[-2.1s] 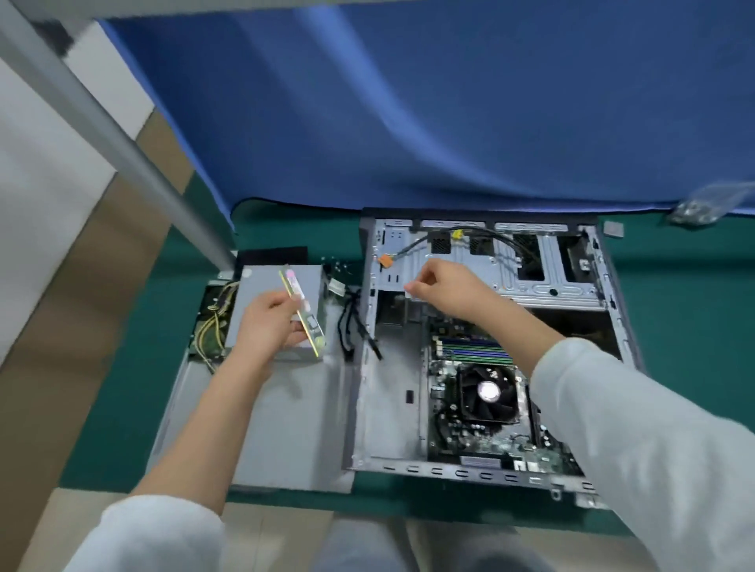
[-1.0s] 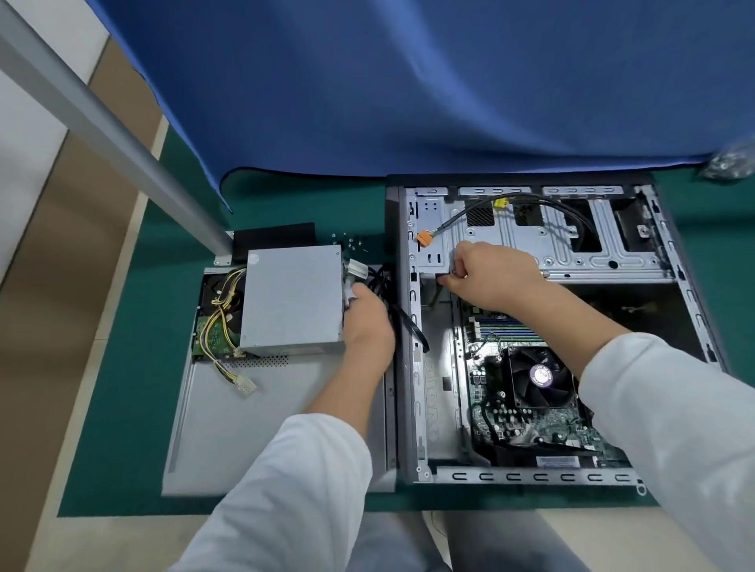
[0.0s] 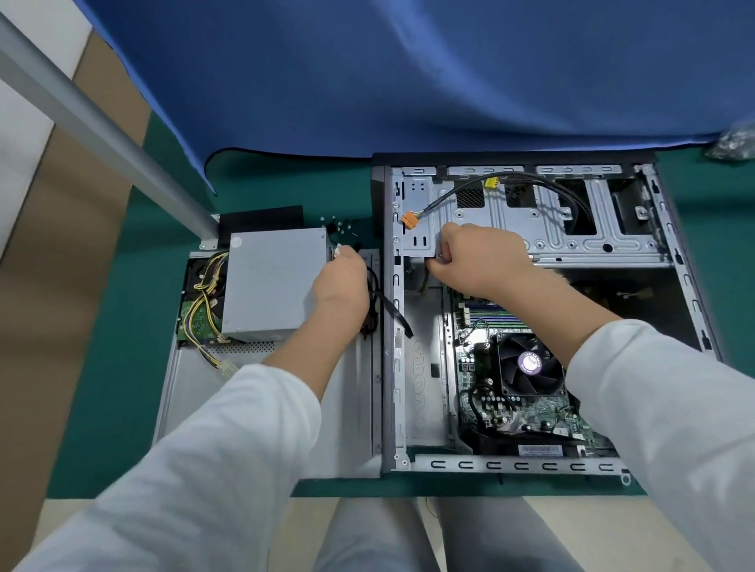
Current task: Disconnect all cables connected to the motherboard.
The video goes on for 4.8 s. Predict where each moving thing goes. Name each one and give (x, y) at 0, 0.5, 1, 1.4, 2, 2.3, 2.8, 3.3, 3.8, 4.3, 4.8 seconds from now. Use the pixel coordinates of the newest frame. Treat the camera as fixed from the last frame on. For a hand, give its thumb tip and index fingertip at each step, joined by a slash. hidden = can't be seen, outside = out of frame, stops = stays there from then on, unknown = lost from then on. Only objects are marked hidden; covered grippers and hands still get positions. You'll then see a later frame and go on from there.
left hand: (337, 283)/(338, 261) (348, 290)/(338, 266) (361, 314)/(354, 291) (363, 314)/(369, 301) (359, 301)/(360, 297) (352, 278)/(367, 281) (403, 284)/(366, 271) (397, 282)/(387, 305) (404, 284)/(387, 309) (402, 282)/(382, 300) (401, 285)/(390, 305)
right hand: (429, 254)/(443, 249) (427, 253)/(442, 249) (428, 254)/(442, 250) (426, 255)/(442, 251) (429, 252)/(443, 247) (452, 238)/(465, 244) (548, 283)/(543, 281) (475, 333)/(469, 305) (459, 342)/(461, 332) (458, 338)/(462, 339) (458, 333)/(457, 334)

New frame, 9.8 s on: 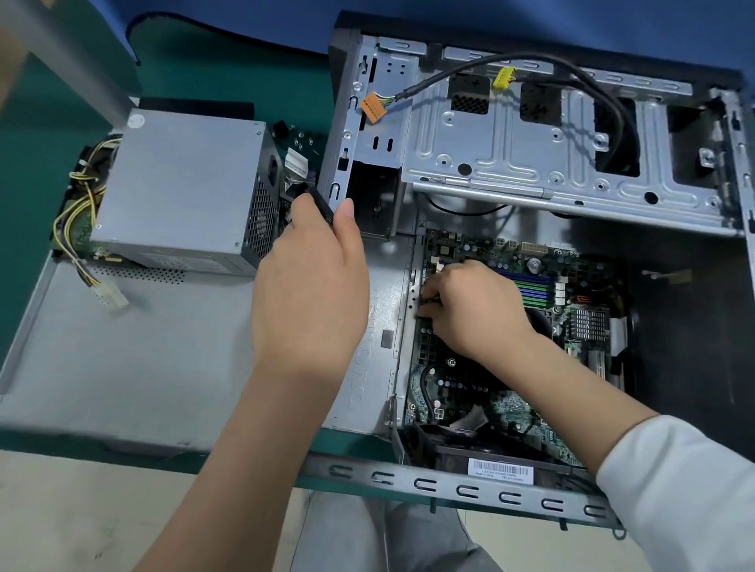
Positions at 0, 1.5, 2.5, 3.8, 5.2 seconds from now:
left hand: (341, 196)/(330, 228) (345, 197)/(333, 227) (338, 197)/(330, 224) (341, 200)/(331, 227) (458, 348)/(462, 307)
right hand: (421, 300)/(428, 299) (423, 297)/(433, 296) (429, 293)/(439, 299) (428, 301)/(430, 303) (526, 378)/(513, 365)

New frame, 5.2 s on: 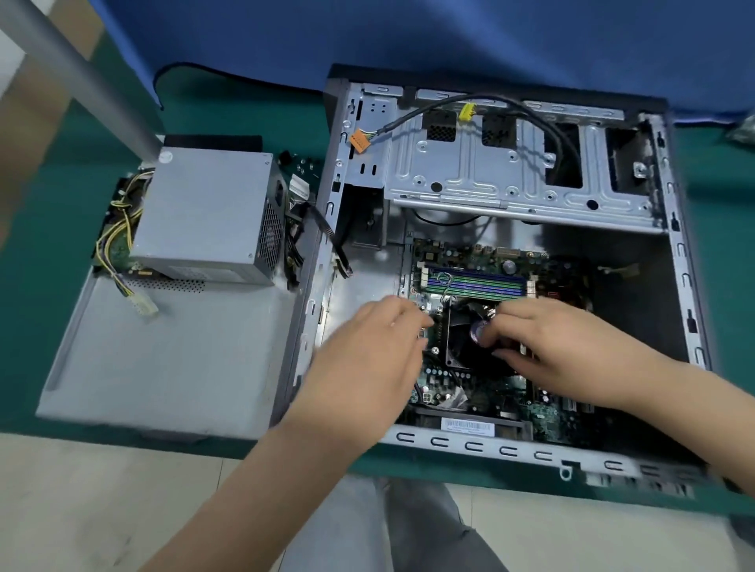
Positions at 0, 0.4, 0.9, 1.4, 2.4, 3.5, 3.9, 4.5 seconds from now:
left hand: (429, 328)/(433, 298) (504, 378)/(523, 284) (503, 378)/(528, 318) (503, 375)/(527, 318) stops
right hand: (495, 358)/(483, 347) (519, 397)/(537, 398) (521, 388)/(525, 403) (518, 397)/(531, 410) (522, 397)/(535, 405) stops

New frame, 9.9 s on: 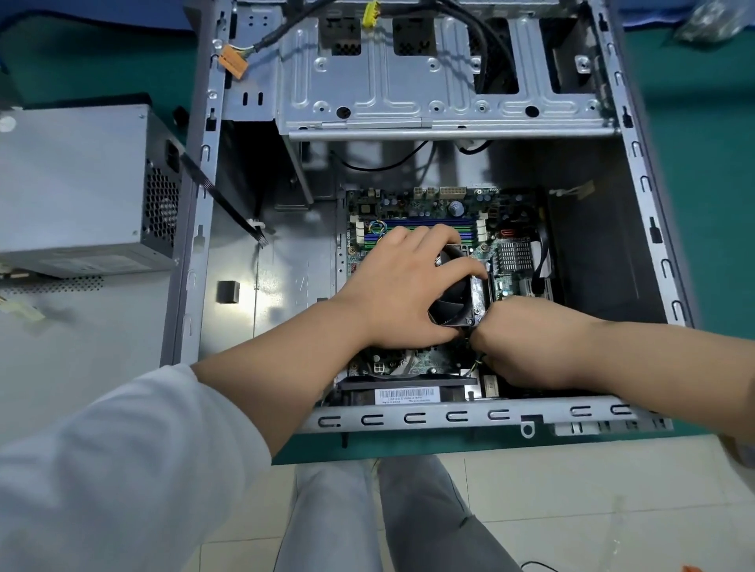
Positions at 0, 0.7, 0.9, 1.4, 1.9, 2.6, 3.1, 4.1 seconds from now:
black-sleeved case fan cable: (475, 363) (474, 361) (478, 362) (480, 363) (481, 363) (480, 362) (472, 337) (484, 303)
left hand: (460, 321)/(478, 266) (458, 318)/(478, 269) (459, 320)/(478, 268) (463, 321)/(478, 265) (463, 321)/(482, 265) (461, 322)/(478, 268) (464, 327)/(483, 263) (381, 338)/(372, 311)
right hand: (495, 342)/(508, 349) (492, 344)/(503, 349) (495, 342)/(508, 349) (492, 344)/(500, 352) (493, 344)/(501, 352) (495, 341)/(510, 344) (490, 309)/(487, 312) (497, 279)/(470, 274)

